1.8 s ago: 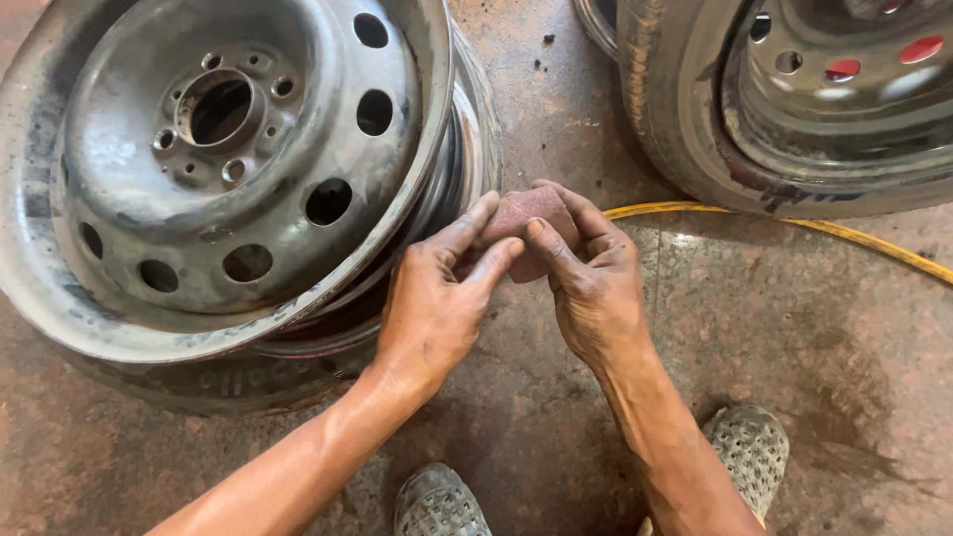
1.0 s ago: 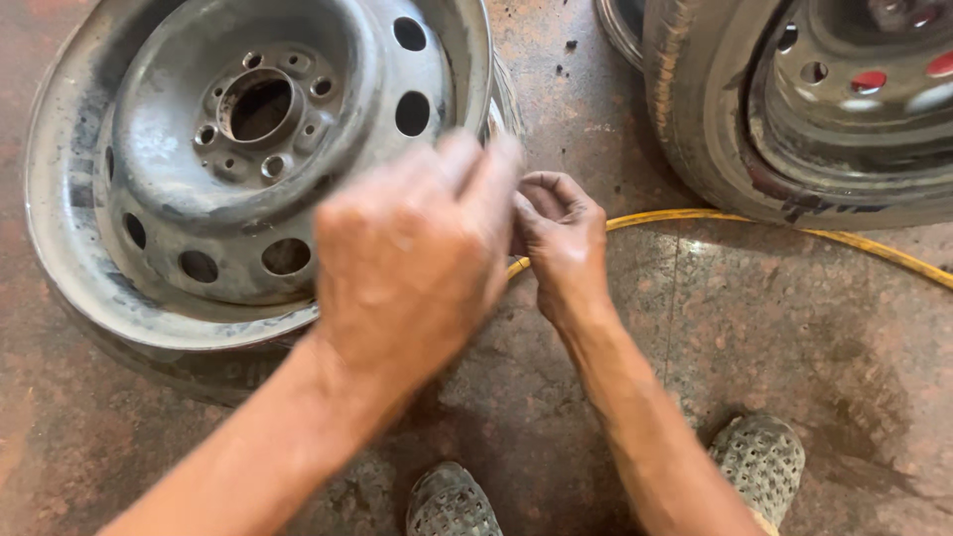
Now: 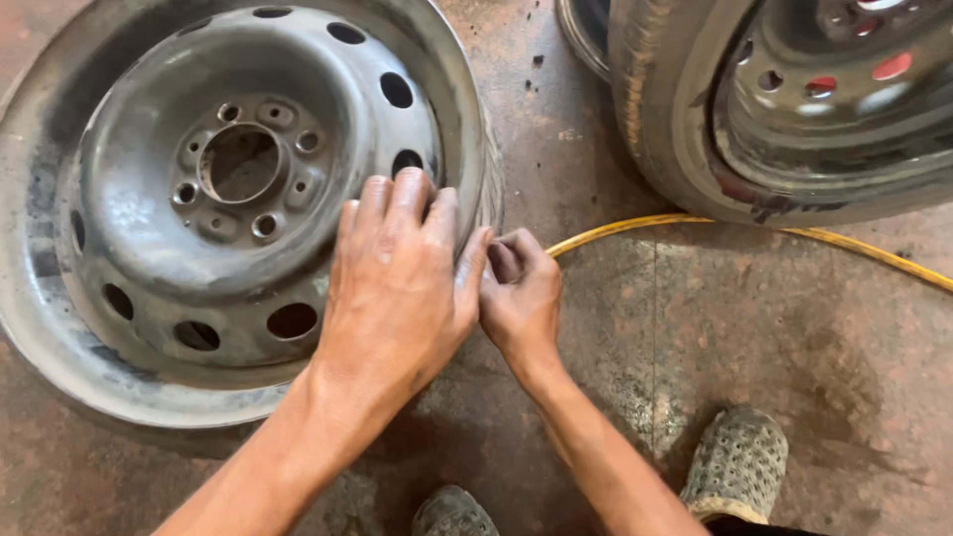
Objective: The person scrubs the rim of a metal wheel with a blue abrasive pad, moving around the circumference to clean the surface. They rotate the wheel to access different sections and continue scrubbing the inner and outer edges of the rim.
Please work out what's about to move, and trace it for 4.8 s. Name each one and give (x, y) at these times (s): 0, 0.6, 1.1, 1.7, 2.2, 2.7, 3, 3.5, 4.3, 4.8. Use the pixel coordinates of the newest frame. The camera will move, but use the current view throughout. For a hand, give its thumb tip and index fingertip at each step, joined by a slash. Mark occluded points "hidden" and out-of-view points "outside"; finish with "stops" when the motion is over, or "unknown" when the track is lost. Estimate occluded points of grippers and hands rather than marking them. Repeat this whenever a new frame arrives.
gray steel wheel rim: (241, 167) (250, 162) (256, 161) (255, 167) (256, 168) (248, 162) (250, 160) (246, 156) (257, 144) (250, 153)
maroon and blue abrasive pad: (499, 262) (509, 223) (497, 157) (499, 267) (519, 162) (502, 162) (503, 144) (509, 250) (512, 150) (507, 218)
left hand: (487, 237)/(453, 205) (487, 236)/(454, 202) (485, 238)/(456, 205) (475, 244)/(444, 203) (461, 242)/(397, 290) (499, 221)/(438, 263) (502, 222)/(443, 264) (496, 213)/(438, 256) (501, 218)/(441, 255) (499, 210)/(437, 250)
right hand: (476, 245)/(487, 256) (486, 212)/(493, 206) (477, 161)/(478, 153) (471, 251)/(486, 246) (492, 155)/(512, 154) (487, 168)/(510, 178) (490, 163)/(512, 164) (483, 214)/(505, 225) (493, 152)/(487, 140) (486, 207)/(512, 215)

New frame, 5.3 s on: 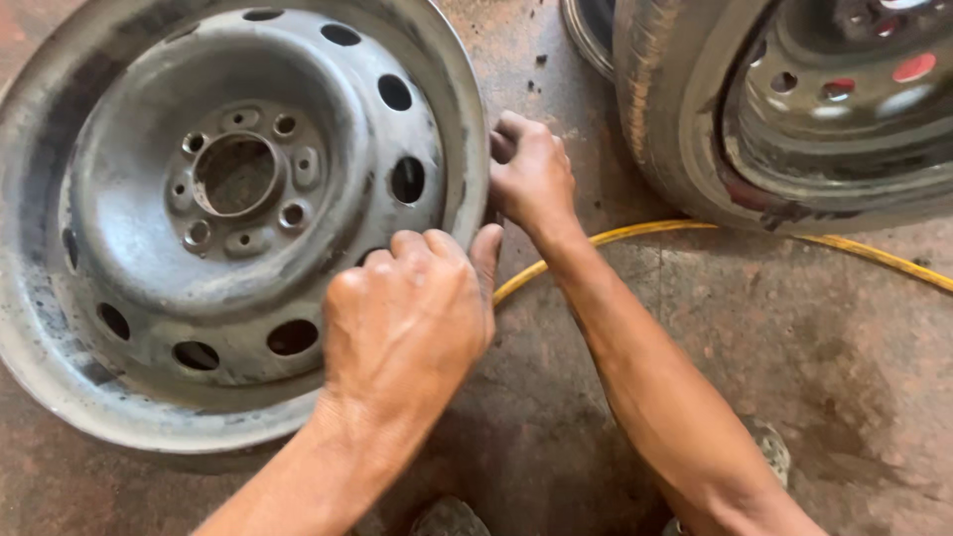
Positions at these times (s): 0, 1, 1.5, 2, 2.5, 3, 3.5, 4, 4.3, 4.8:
gray steel wheel rim: (235, 179) (247, 195) (225, 203) (252, 192) (249, 195) (239, 185) (251, 189) (254, 194) (261, 209) (258, 195)
maroon and blue abrasive pad: (499, 147) (488, 134) (562, 272) (526, 177) (503, 186) (507, 227) (497, 135) (511, 251) (517, 253) (509, 180)
left hand: (500, 246)/(439, 288) (492, 254)/(433, 292) (390, 381)/(307, 395) (474, 297)/(409, 331) (483, 260)/(421, 307) (487, 256)/(423, 298) (493, 269)/(429, 307) (492, 267)/(431, 303) (493, 280)/(429, 314) (493, 280)/(432, 315)
right hand: (476, 148)/(500, 151) (468, 142)/(490, 144) (557, 264)/(565, 238) (505, 165)/(528, 140) (487, 191)/(493, 179) (486, 211)/(498, 215) (468, 149)/(481, 141) (490, 221)/(508, 208) (490, 239)/(505, 225) (483, 179)/(486, 160)

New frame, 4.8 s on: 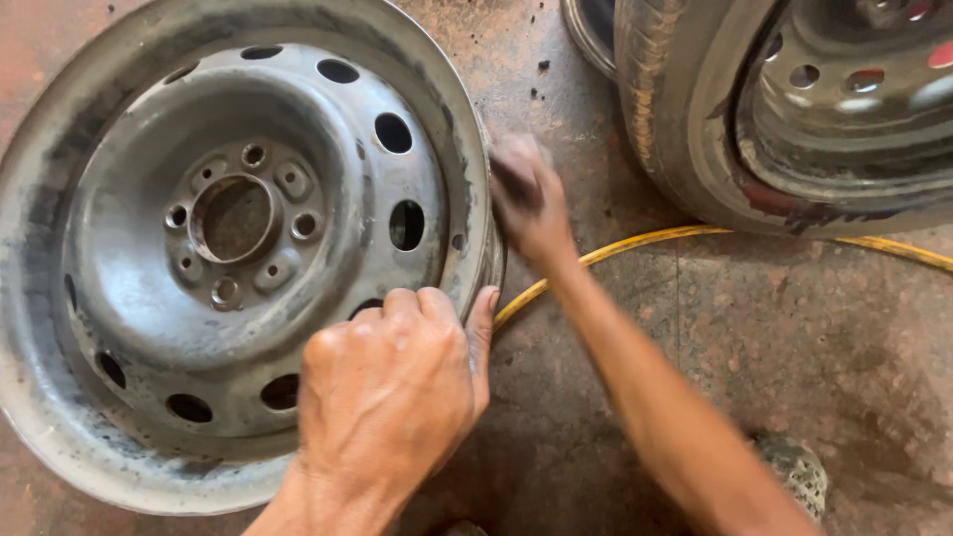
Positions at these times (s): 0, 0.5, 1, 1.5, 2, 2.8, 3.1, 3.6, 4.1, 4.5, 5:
gray steel wheel rim: (232, 222) (227, 209) (225, 204) (231, 216) (215, 214) (225, 211) (231, 210) (219, 224) (211, 224) (213, 230) (216, 222)
maroon and blue abrasive pad: (514, 179) (515, 168) (514, 195) (517, 200) (508, 277) (524, 190) (525, 184) (513, 256) (512, 321) (508, 242) (516, 198)
left hand: (493, 300)/(428, 338) (483, 286)/(423, 332) (495, 286)/(432, 325) (490, 275)/(428, 318) (487, 275)/(425, 317) (490, 275)/(426, 324) (492, 272)/(429, 318) (484, 268)/(425, 311) (470, 278)/(417, 315) (428, 346)/(350, 381) (489, 262)/(420, 312)
right hand: (485, 178)/(488, 158) (485, 176)/(485, 153) (486, 190)/(504, 176) (499, 196)/(517, 196) (489, 262)/(499, 253) (499, 192)/(500, 180) (497, 183)/(497, 169) (488, 222)/(507, 202) (477, 315)/(488, 298) (496, 234)/(497, 211) (494, 192)/(501, 184)

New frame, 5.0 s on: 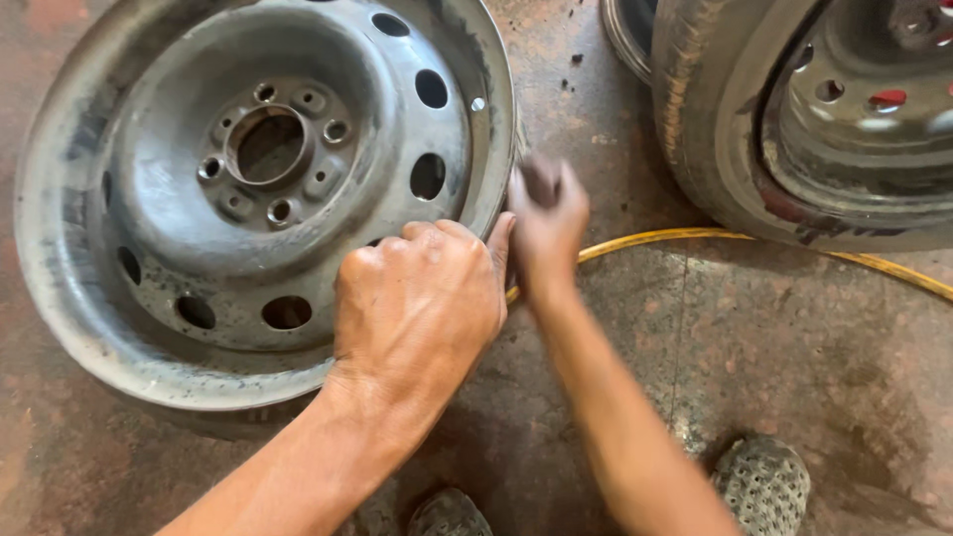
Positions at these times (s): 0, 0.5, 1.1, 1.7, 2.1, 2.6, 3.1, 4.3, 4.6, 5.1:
gray steel wheel rim: (268, 152) (274, 167) (274, 157) (269, 156) (265, 156) (280, 169) (300, 164) (304, 144) (308, 152) (300, 163)
maroon and blue abrasive pad: (536, 182) (537, 177) (538, 145) (533, 200) (534, 189) (536, 152) (544, 170) (554, 186) (559, 219) (552, 198)
left hand: (510, 218)/(440, 264) (512, 231)/(449, 281) (510, 238)/(445, 282) (508, 238)/(443, 285) (504, 241)/(443, 278) (499, 249)/(434, 290) (544, 221)/(480, 273) (545, 228)/(481, 270) (546, 227)/(482, 269) (547, 235)/(485, 278)
right hand: (515, 174)/(523, 168) (515, 172)/(520, 158) (514, 156)/(515, 136) (505, 201)/(518, 179) (510, 176)/(523, 171) (514, 137)/(542, 120) (523, 162)/(553, 138) (524, 173)/(526, 155) (526, 194)/(529, 178) (529, 195)/(560, 165)

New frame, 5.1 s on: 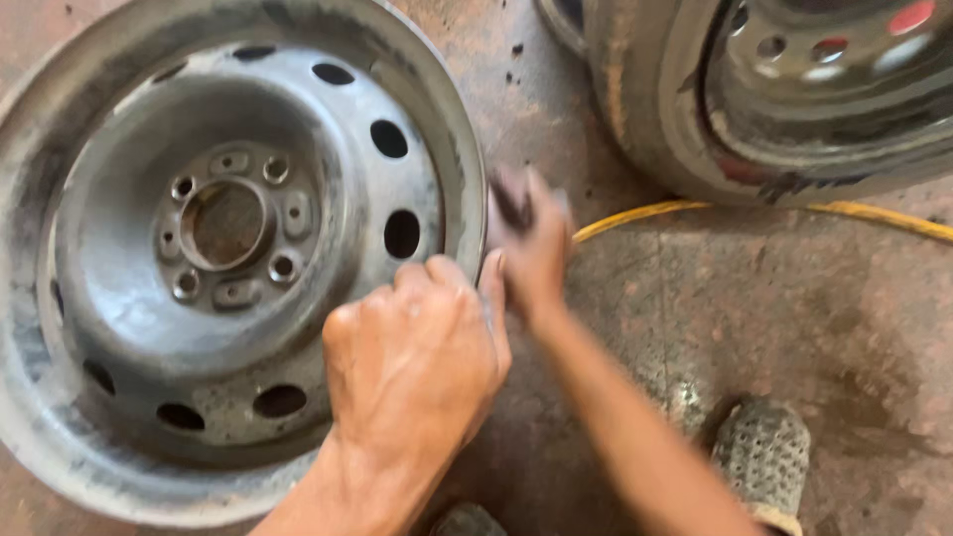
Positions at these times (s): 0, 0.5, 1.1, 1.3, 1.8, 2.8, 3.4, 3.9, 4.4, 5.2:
maroon and blue abrasive pad: (508, 204) (505, 211) (496, 178) (508, 236) (577, 248) (528, 248) (511, 194) (500, 175) (493, 143) (516, 275)
right hand: (485, 204)/(511, 170) (489, 210)/(505, 193) (469, 191)/(481, 171) (476, 221)/(481, 206) (553, 243)/(549, 233) (499, 229)/(509, 221) (479, 189)/(499, 187) (470, 167)/(485, 165) (465, 150)/(469, 130) (489, 237)/(510, 240)

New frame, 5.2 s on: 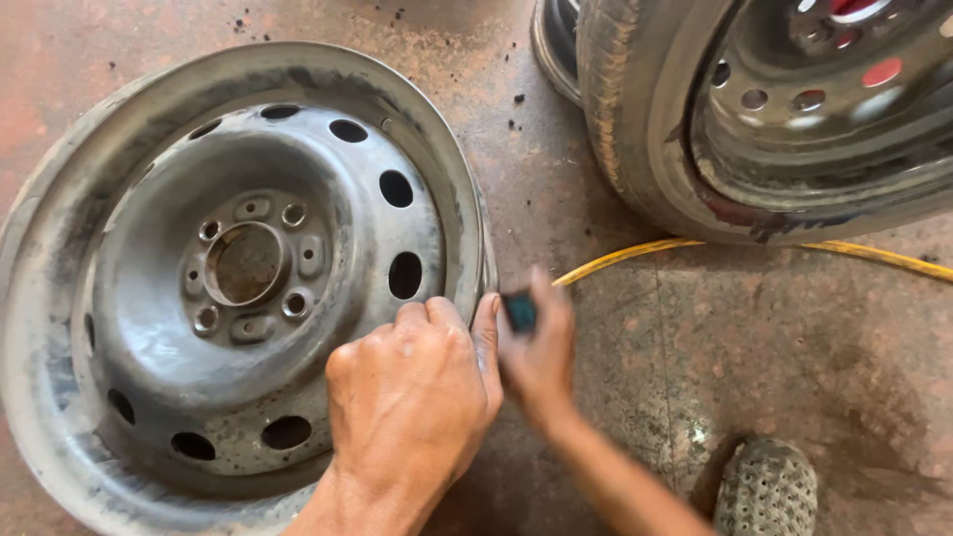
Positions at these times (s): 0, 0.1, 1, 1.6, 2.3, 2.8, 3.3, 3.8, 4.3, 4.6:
gray steel wheel rim: (246, 266) (239, 270) (240, 283) (237, 272) (243, 264) (239, 258) (241, 278) (214, 239) (198, 259) (203, 258)
maroon and blue abrasive pad: (518, 311) (510, 280) (513, 303) (520, 258) (518, 234) (513, 244) (497, 215) (485, 232) (455, 174) (454, 165)
left hand: (496, 303)/(446, 342) (495, 300)/(445, 342) (456, 338)/(412, 372) (463, 340)/(422, 368) (463, 343)/(421, 366) (472, 331)/(422, 364) (472, 336)/(421, 373) (398, 369)/(355, 383) (435, 315)/(384, 357) (440, 320)/(385, 364)
right hand: (492, 276)/(511, 278) (487, 264)/(501, 262) (485, 280)/(507, 282) (490, 242)/(510, 240) (481, 223)/(487, 216) (481, 230)/(497, 231) (472, 201)/(492, 199) (461, 215)/(473, 220) (442, 191)/(467, 170) (436, 181)/(456, 168)

